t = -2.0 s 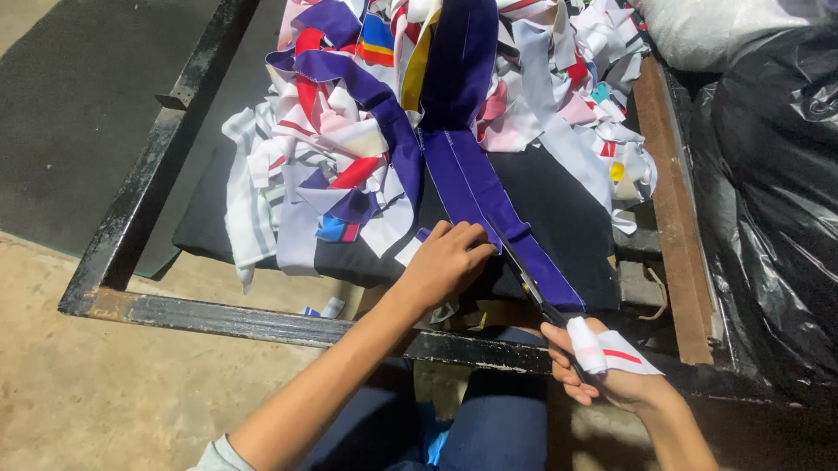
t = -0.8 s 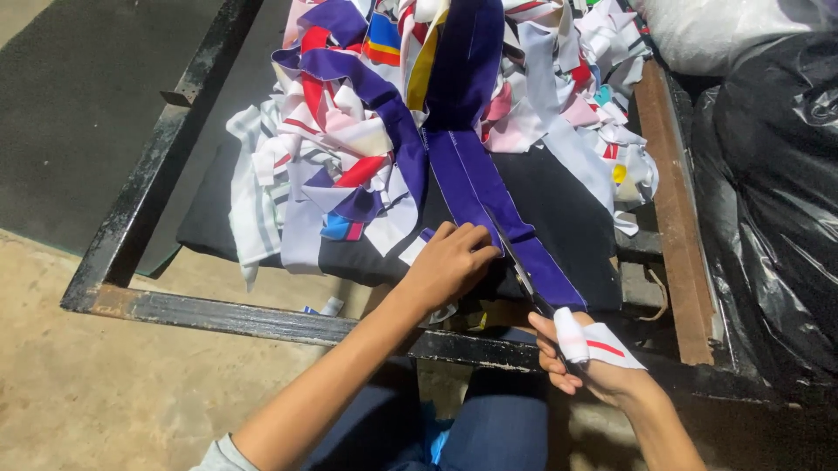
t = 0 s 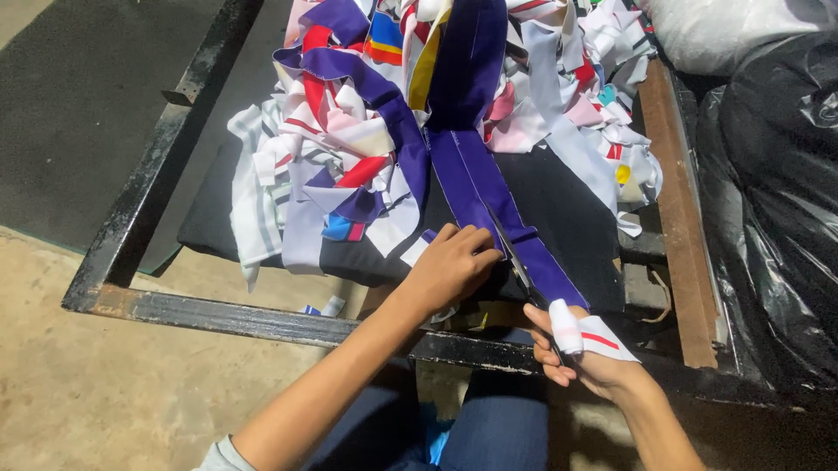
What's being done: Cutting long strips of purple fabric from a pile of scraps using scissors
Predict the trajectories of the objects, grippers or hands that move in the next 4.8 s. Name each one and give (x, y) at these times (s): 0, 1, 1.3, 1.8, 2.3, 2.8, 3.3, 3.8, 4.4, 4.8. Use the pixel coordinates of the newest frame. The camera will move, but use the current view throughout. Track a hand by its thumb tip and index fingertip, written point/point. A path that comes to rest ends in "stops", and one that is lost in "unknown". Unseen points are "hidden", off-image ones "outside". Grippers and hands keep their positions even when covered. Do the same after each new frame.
black-handled scissors: (522, 275) (516, 261) (517, 258) (513, 252) (511, 248) (510, 243) (514, 249) (564, 178) (593, 211) (530, 284)
left hand: (489, 262)/(496, 254) (490, 266)/(491, 262) (490, 267)/(492, 263) (492, 271)/(494, 267) (494, 275)/(495, 271) (492, 279)/(494, 273) (444, 224)/(442, 217) (454, 232)/(456, 202) (470, 229)/(466, 195) (467, 215)/(463, 214)
right hand: (523, 311)/(547, 345) (522, 289)/(527, 315) (523, 286)/(531, 318) (516, 276)/(530, 312) (508, 270)/(525, 306) (504, 265)/(525, 299) (523, 272)/(536, 303) (555, 220)/(547, 253) (575, 252)/(574, 287) (554, 316)/(556, 355)

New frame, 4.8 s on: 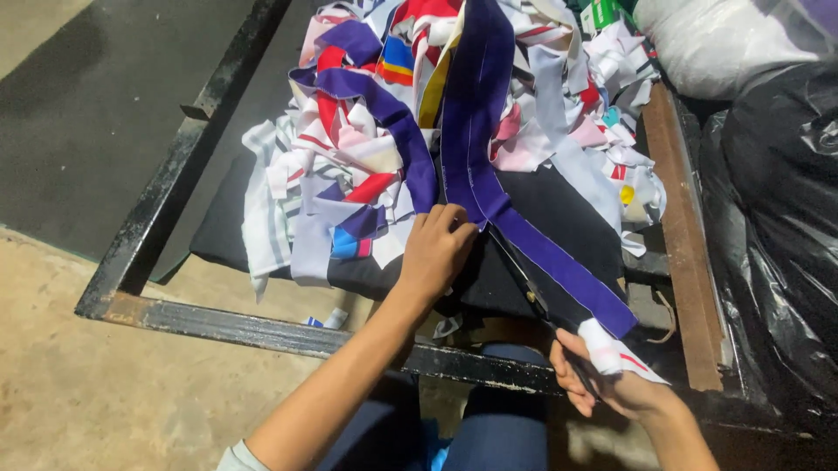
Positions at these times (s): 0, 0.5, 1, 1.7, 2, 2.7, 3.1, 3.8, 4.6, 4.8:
black-handled scissors: (536, 300) (519, 267) (518, 268) (510, 266) (509, 266) (505, 260) (502, 252) (497, 245) (495, 233) (493, 232)
left hand: (473, 230)/(469, 229) (473, 237)/(474, 235) (475, 241)/(475, 238) (474, 241)/(476, 238) (473, 241)/(475, 240) (473, 247)/(474, 245) (474, 250)/(474, 247) (476, 255)/(474, 253) stops
right hand: (560, 332)/(562, 371) (539, 296)/(530, 322) (539, 301)/(537, 305) (517, 295)/(533, 329) (514, 296)/(532, 331) (508, 279)/(516, 312) (509, 273)/(511, 308) (506, 272)/(499, 289) (498, 253)/(506, 286) (498, 255)/(507, 284)

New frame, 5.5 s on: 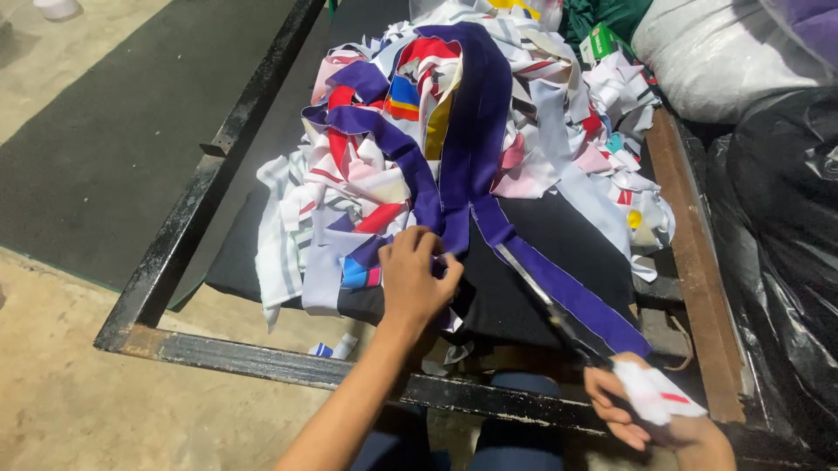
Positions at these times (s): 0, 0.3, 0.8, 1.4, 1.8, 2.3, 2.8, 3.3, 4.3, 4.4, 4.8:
black-handled scissors: (555, 318) (574, 209) (614, 219) (609, 220) (621, 226) (589, 258) (540, 320) (521, 297) (509, 294) stops
left hand: (450, 261)/(440, 249) (455, 261)/(461, 255) (440, 253)/(442, 258) (468, 231)/(479, 213) (466, 263)/(486, 229) (488, 266)/(484, 242) (476, 258)/(468, 220) (481, 259)/(459, 213) stops
right hand: (606, 355)/(604, 397) (568, 235)/(563, 272) (582, 246)/(584, 282) (571, 252)/(577, 291) (576, 252)/(582, 292) (570, 306)/(584, 335) (554, 365)/(582, 396) (531, 331)/(552, 365) (511, 320)/(530, 356) (509, 320)/(530, 357) (504, 318)/(531, 353)

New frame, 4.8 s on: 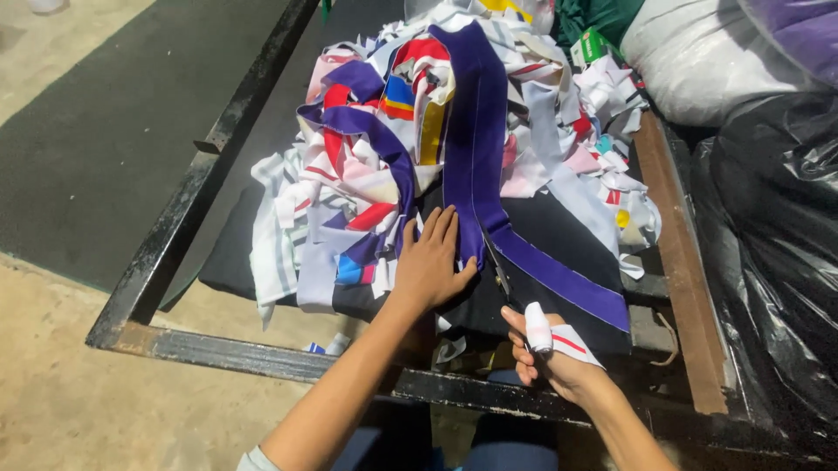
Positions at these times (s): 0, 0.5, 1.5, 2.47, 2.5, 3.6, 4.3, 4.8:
black-handled scissors: (503, 284) (497, 280) (496, 267) (487, 259) (487, 259) (501, 284) (592, 213) (619, 221)
long purple fabric piece: (473, 191) (474, 191) (473, 188) (472, 190) (472, 191) (450, 188) (486, 209) (471, 204)
left hand: (476, 257)/(455, 214) (477, 257)/(455, 214) (476, 257)/(455, 213) (474, 262)/(454, 218) (474, 263)/(454, 218) (454, 242)/(427, 217) (492, 255)/(493, 236) (459, 235)/(454, 225)
right hand: (499, 313)/(525, 346) (489, 307)/(511, 340) (487, 295)/(504, 332) (478, 279)/(487, 313) (478, 279)/(487, 313) (515, 312)/(518, 343) (566, 234)/(561, 261) (576, 239)/(574, 274)

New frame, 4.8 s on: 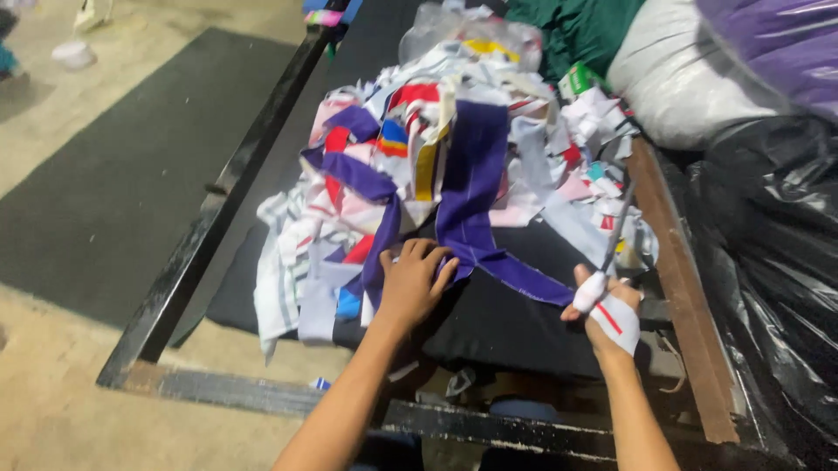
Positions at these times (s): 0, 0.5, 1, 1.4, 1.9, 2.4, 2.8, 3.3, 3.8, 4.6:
black-handled scissors: (613, 245) (520, 336) (516, 317) (517, 313) (513, 304) (514, 308) (508, 306) (505, 305) (505, 305) (495, 298)
left hand: (456, 264)/(452, 254) (475, 278)/(456, 234) (475, 286)/(456, 235) (476, 281)/(445, 226) (476, 291)/(440, 227) stops
right hand: (572, 264)/(573, 299) (533, 371)/(544, 404) (521, 350)/(536, 383) (530, 346)/(547, 380) (523, 336)/(557, 364) (518, 345)/(557, 365) (511, 344)/(551, 364) (506, 346)/(550, 366) (504, 341)/(546, 362) (492, 329)/(521, 358)

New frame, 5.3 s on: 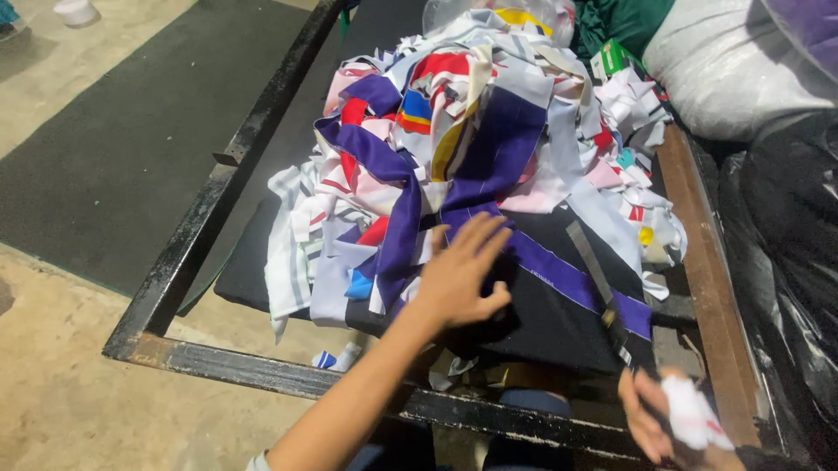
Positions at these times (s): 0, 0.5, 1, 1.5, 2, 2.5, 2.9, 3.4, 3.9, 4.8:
black-handled scissors: (610, 315) (618, 226) (619, 270) (550, 329) (538, 328) (533, 328) (531, 327) (531, 325) (530, 326) (523, 321)
long purple fabric piece: (479, 213) (499, 226) (485, 235) stops
left hand: (504, 289)/(504, 233) (486, 257)/(493, 228) (495, 263)/(473, 216) (494, 286)/(457, 208) (499, 286)/(457, 210) (502, 287)/(458, 211) (501, 286)/(458, 212) (502, 288)/(458, 211) (495, 273)/(459, 212) (495, 280)/(457, 212)
right hand: (653, 365)/(630, 404) (594, 245)/(585, 273) (601, 291)/(605, 329) (569, 375)/(597, 407) (553, 367)/(569, 402) (540, 369)/(560, 406) (533, 368)/(565, 403) (541, 365)/(560, 400) (543, 365)/(560, 403) (525, 359)/(548, 400)

